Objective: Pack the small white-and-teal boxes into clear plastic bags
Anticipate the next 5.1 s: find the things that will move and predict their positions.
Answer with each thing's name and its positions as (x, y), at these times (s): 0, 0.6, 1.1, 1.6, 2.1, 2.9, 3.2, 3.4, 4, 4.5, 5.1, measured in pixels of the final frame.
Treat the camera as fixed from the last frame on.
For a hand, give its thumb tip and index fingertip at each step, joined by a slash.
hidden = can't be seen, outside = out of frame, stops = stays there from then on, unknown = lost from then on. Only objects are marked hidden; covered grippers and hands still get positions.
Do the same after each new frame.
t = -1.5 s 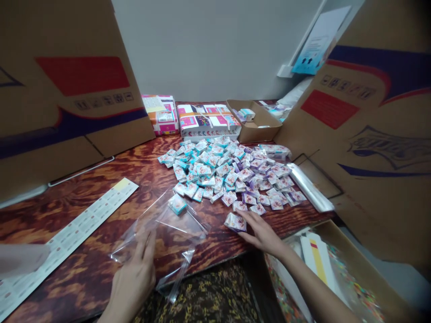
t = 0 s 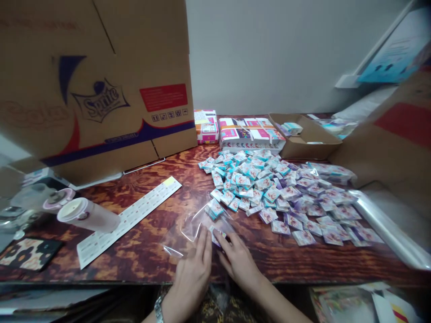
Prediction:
clear plastic bag: (201, 240) (204, 238) (202, 236) (195, 241) (195, 241) (195, 241) (195, 241) (195, 241) (195, 241) (195, 241) (192, 243)
stack of white-and-purple boxes: (218, 234) (208, 218) (200, 220) stops
stack of white-and-teal boxes: hidden hidden hidden (234, 204) (225, 207) (231, 211) (212, 195) (219, 202) (220, 205) (220, 204) (204, 253)
left hand: (195, 261)/(211, 235) (200, 264)/(218, 238) (193, 259)/(211, 235) (178, 262)/(198, 235) (166, 266)/(187, 236) (171, 265)/(189, 238) (175, 265)/(194, 238) (175, 265)/(193, 238) (175, 267)/(194, 239) (176, 266)/(194, 238) (176, 270)/(194, 241)
right hand: (222, 250)/(213, 230) (219, 232)/(211, 218) (224, 242)/(216, 238) (246, 206)/(239, 202) (232, 215)/(223, 207) (233, 217)/(231, 208) (213, 199)/(216, 191) (217, 207)/(221, 197) (225, 209)/(221, 199) (223, 212)/(221, 199) (213, 267)/(201, 247)

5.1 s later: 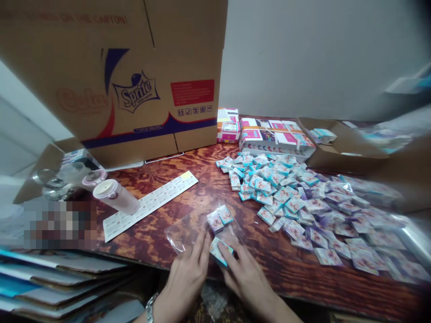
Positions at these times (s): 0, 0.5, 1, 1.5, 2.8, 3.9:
stack of white-and-teal boxes: (220, 250) (210, 231) (206, 223) stops
stack of white-and-purple boxes: hidden hidden hidden (294, 230) (280, 246) (278, 244)
left hand: (191, 261)/(210, 237) (198, 262)/(215, 240) (199, 260)/(217, 239) (195, 255)/(212, 245) (194, 253)/(211, 239) (191, 261)/(199, 247)
right hand: (228, 267)/(218, 244) (215, 246)/(210, 232) (212, 233)/(206, 217) (295, 239)/(289, 223) (282, 251)/(275, 243) (281, 258)/(274, 227)

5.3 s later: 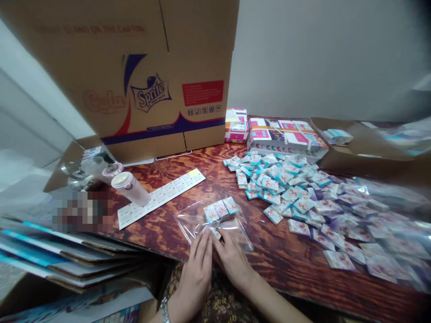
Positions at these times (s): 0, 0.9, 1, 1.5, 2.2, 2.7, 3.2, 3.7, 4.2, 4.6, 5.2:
stack of white-and-purple boxes: (215, 233) (207, 231) (208, 231) (206, 227) (202, 215) stops
stack of white-and-teal boxes: hidden hidden hidden hidden hidden (269, 213) (260, 228) (258, 223) (271, 210) (280, 221) (277, 228)
left hand: (200, 264)/(214, 238) (199, 256)/(191, 230) (201, 256)/(183, 231) (208, 259)/(190, 234) (206, 259)/(189, 235) (202, 246)/(186, 228) (202, 245)/(187, 227) (202, 248)/(188, 229) (200, 250)/(186, 231) (199, 252)/(185, 233) (202, 253)/(188, 234)
right hand: (218, 245)/(208, 229) (212, 243)/(206, 226) (212, 242)/(205, 226) (207, 237)/(204, 222) (207, 241)/(202, 236) (266, 216)/(269, 204) (273, 220)/(259, 213) (261, 233)/(256, 214) (270, 210)/(274, 197) (280, 220)/(280, 204) (283, 228)/(289, 211)

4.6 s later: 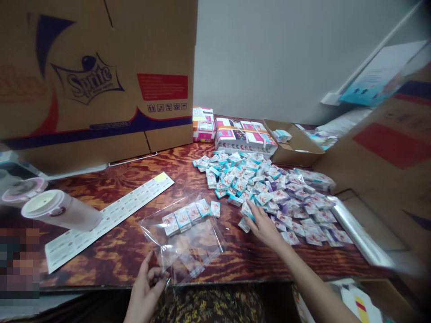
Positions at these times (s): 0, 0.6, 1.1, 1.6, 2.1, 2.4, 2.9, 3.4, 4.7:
stack of white-and-teal boxes: (246, 216) (245, 224) (240, 225) (242, 226) (241, 230) (196, 262) (183, 258) (185, 254) (172, 250)
left hand: (169, 272)/(153, 251) (173, 272)/(156, 251) (173, 273)/(157, 251) (173, 275)/(157, 252) (171, 277)/(155, 253) (167, 281)/(152, 256) (170, 281)/(162, 256) (164, 270)/(169, 266) (159, 269)/(164, 268)
right hand: (246, 216)/(246, 200) (249, 223)/(253, 206) (242, 228)/(243, 215) (241, 234)/(244, 219) (240, 240)/(246, 222) (204, 273)/(191, 253) (194, 263)/(177, 252) (196, 263)/(188, 250) (187, 253)/(169, 251)

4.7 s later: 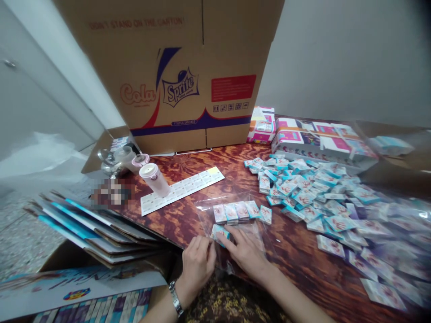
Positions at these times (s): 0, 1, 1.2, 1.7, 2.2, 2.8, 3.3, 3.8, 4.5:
clear plastic bag: (232, 233) (229, 233) (230, 234) (230, 234) (223, 235) stops
stack of white-and-teal boxes: (220, 235) (211, 233) (212, 233) (207, 235) (201, 235) (201, 234) (203, 234) (199, 234) (199, 233)
left hand: (211, 244)/(213, 246) (209, 260)/(212, 261) (210, 264)/(213, 264) (210, 265)/(213, 265) (207, 265)/(208, 267) (206, 262)/(205, 267) (206, 263)/(205, 270) (204, 262)/(202, 266) (199, 257)/(205, 239)
right hand: (233, 244)/(218, 234) (223, 242)/(212, 232) (220, 244)/(212, 230) (220, 244)/(207, 233) (213, 248)/(203, 234) (213, 247)/(206, 230) (211, 247)/(208, 227) (209, 245)/(204, 228) (211, 243)/(207, 225)

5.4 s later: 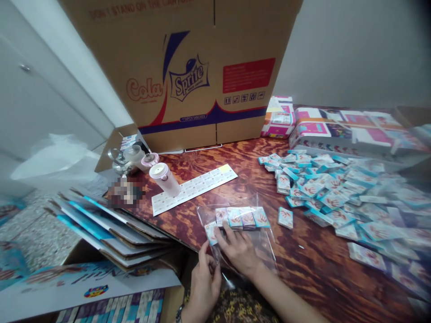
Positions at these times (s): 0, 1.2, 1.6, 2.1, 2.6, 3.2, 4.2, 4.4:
stack of white-and-teal boxes: (260, 217) (260, 217) (260, 217) (260, 217) (262, 207) (262, 208) (268, 208) (267, 207)
stack of white-and-purple boxes: (247, 218) (247, 218) (247, 218) (247, 218) (250, 211) (249, 209) (255, 208) (254, 205)
stack of white-and-teal boxes: (234, 218) (234, 218) (234, 218) (234, 218) (237, 214) (237, 213) (241, 207) (241, 205)
stack of white-and-purple boxes: (222, 217) (222, 217) (222, 217) (222, 217) (225, 216) (225, 213) (229, 208) (229, 206)
stack of white-and-teal boxes: (212, 233) (206, 216) (207, 217) (207, 217) (208, 215) (208, 213) (213, 206) (213, 204)
left hand: (216, 264)/(209, 242) (210, 265)/(202, 242) (212, 273)/(210, 251) (253, 266)/(266, 246) (260, 230)/(264, 216) (254, 240)/(258, 229) (255, 233)/(259, 225) (258, 231)/(262, 217)
right hand: (227, 241)/(216, 229) (208, 235)/(204, 231) (230, 262)/(222, 253) (279, 251)/(284, 234) (283, 251)/(273, 243) (281, 251)/(273, 246) (281, 254)/(274, 253) (286, 255)/(277, 254)

